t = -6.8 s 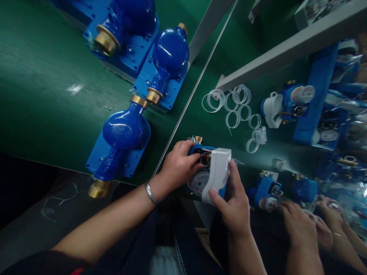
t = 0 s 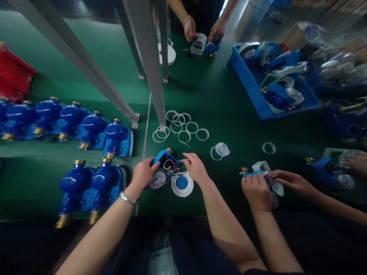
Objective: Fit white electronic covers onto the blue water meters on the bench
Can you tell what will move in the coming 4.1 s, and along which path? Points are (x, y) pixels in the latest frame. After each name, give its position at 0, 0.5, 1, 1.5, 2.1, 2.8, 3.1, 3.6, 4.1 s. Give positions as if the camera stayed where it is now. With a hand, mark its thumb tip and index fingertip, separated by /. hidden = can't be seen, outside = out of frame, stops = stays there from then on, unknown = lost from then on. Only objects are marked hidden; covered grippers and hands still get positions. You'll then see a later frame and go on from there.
blue water meter: (162, 170) (158, 183) (163, 181) (162, 180) stops
white electronic cover: (182, 182) (178, 174) (178, 164) stops
translucent white plastic ring: (185, 137) (185, 137) (182, 138) (178, 195) (163, 199) (162, 197) (162, 198) (168, 199) (172, 201)
left hand: (158, 162)/(156, 160) (151, 176)/(149, 176) (154, 180)/(147, 178) (160, 187)/(156, 182) (155, 191)/(153, 188) (156, 191)/(152, 194) (155, 192)/(152, 196) (158, 193)/(161, 190) (161, 201)/(164, 190)
right hand: (182, 162)/(181, 157) (186, 170)/(183, 166) (183, 144)/(183, 145) (175, 187)/(175, 181) (166, 194)/(168, 187) (166, 193)/(169, 191) (167, 192)/(170, 192) (169, 192)/(169, 187) (172, 196)/(171, 195)

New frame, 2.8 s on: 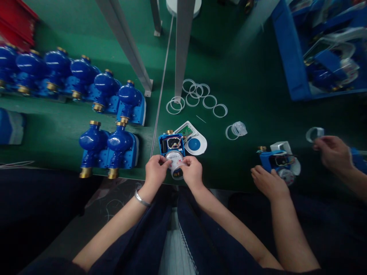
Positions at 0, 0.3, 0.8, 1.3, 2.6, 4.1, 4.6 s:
translucent white plastic ring: (176, 167) (176, 167) (182, 169) (185, 171) (173, 161) (167, 160) (170, 159)
left hand: (170, 161)/(166, 163) (169, 161)/(166, 164) (172, 162)/(175, 160) (174, 170)/(178, 160) (159, 151)/(155, 155) unknown
right hand: (179, 163)/(182, 162) (180, 163)/(183, 163) (183, 163)/(182, 159) (185, 167)/(184, 166) (181, 153)/(178, 153) (167, 162)/(168, 151) (178, 150)/(176, 153)

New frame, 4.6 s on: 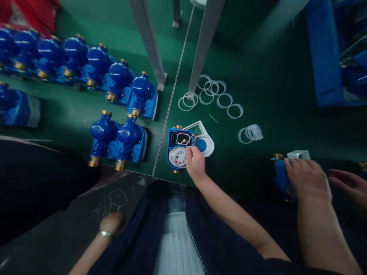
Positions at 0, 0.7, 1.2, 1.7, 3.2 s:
blue water meter: (179, 149) (179, 148) (180, 148) (180, 149) (179, 156)
translucent white plastic ring: (178, 157) (179, 157) (180, 158) (179, 157) (180, 164)
left hand: (135, 207)/(126, 214) (175, 149)/(175, 150) (175, 149)/(176, 150) (173, 139)/(171, 138) (168, 130)/(169, 127)
right hand: (187, 148)/(185, 151) (186, 147)/(184, 152) (199, 144)/(196, 143) (192, 145)/(193, 146) (205, 139)/(203, 137)

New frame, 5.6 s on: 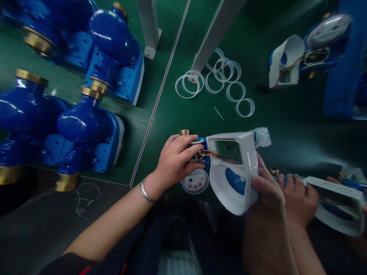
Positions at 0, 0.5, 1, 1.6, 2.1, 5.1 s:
blue water meter: (193, 164) (191, 165) (191, 165) (190, 159) (190, 156) (133, 153)
white electronic cover: hidden hidden (211, 169) (199, 160) (200, 155) (158, 158)
left hand: (203, 165)/(202, 146) (197, 151)/(194, 149) (195, 145)/(189, 148) (186, 144)/(191, 146) (192, 149)/(183, 133) (127, 170)/(114, 147)

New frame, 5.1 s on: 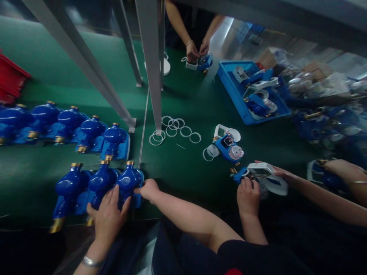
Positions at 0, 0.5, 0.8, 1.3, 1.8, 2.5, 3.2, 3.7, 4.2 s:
blue water meter: (231, 148) (230, 151) (230, 153) (230, 155) (176, 183) (165, 180) stops
white electronic cover: (226, 134) (229, 133) (230, 132) (233, 132) (186, 156) (179, 163) stops
translucent white plastic ring: (195, 137) (195, 137) (195, 137) (195, 137) (195, 137) (193, 139) (166, 188) stops

